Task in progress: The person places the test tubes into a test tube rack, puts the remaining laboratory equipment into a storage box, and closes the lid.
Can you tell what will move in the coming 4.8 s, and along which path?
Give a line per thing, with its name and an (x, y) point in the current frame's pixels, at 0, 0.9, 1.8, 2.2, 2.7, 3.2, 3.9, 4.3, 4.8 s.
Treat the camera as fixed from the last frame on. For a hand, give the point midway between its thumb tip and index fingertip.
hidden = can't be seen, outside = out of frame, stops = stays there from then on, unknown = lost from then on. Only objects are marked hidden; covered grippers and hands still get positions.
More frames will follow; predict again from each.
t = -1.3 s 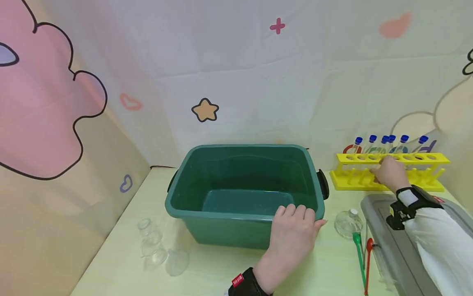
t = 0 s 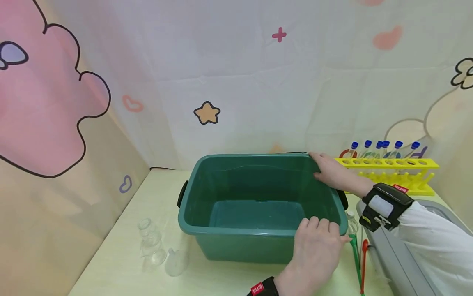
green plastic storage box: (263, 207) (265, 211) (271, 214) stops
left hand: (336, 232) (267, 240) (273, 244) (272, 243) (252, 227) (182, 184) (159, 207) (160, 212) (160, 216)

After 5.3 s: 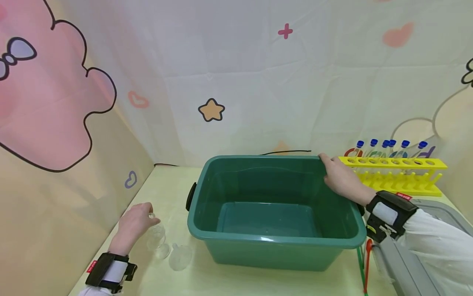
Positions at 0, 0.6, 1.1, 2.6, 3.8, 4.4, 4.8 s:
small clear glass bottle: (154, 225) (155, 223) (155, 210) (214, 160) (242, 195) (241, 201) (240, 202)
left hand: (164, 214) (164, 210) (164, 196) (221, 150) (251, 185) (249, 190) (250, 192)

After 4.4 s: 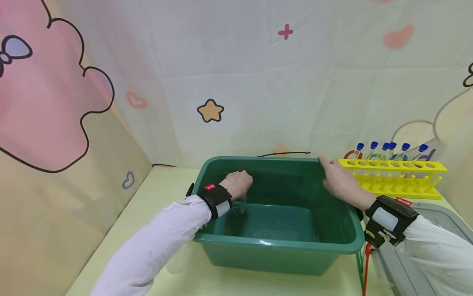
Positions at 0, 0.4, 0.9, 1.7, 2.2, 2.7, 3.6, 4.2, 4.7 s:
left hand: (248, 192) (249, 193) (247, 193) (247, 191) (249, 183) (242, 168) (179, 183) (168, 224) (170, 231)

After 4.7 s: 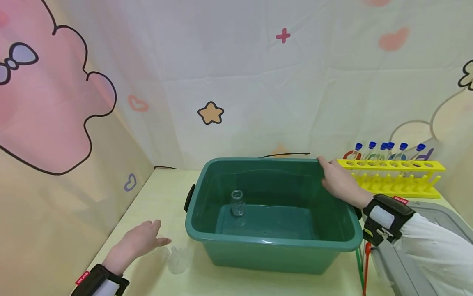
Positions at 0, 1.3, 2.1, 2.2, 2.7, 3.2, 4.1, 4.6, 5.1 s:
clear glass beaker: (157, 252) (150, 227) (159, 181) (163, 176) (189, 162) (227, 168) (255, 196) (255, 203) (253, 204)
left hand: (172, 232) (161, 221) (170, 177) (172, 172) (194, 158) (234, 164) (264, 189) (262, 196) (258, 195)

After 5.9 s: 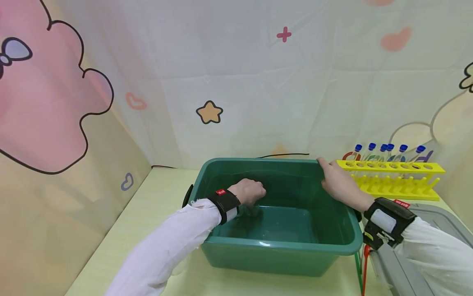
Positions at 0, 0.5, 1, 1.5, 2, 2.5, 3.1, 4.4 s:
left hand: (257, 198) (257, 197) (260, 193) (249, 166) (215, 166) stops
right hand: (319, 167) (319, 168) (319, 168) (318, 168) (318, 168) (318, 169) (334, 163) unknown

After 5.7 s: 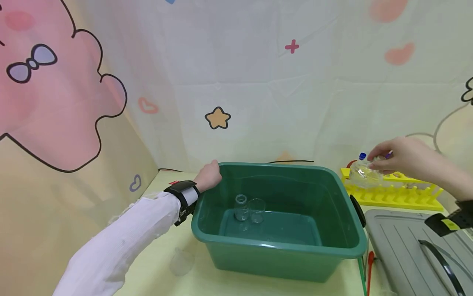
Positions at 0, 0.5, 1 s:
round glass alcohol lamp: (366, 173) (313, 181) hidden
right hand: (362, 167) (310, 172) unknown

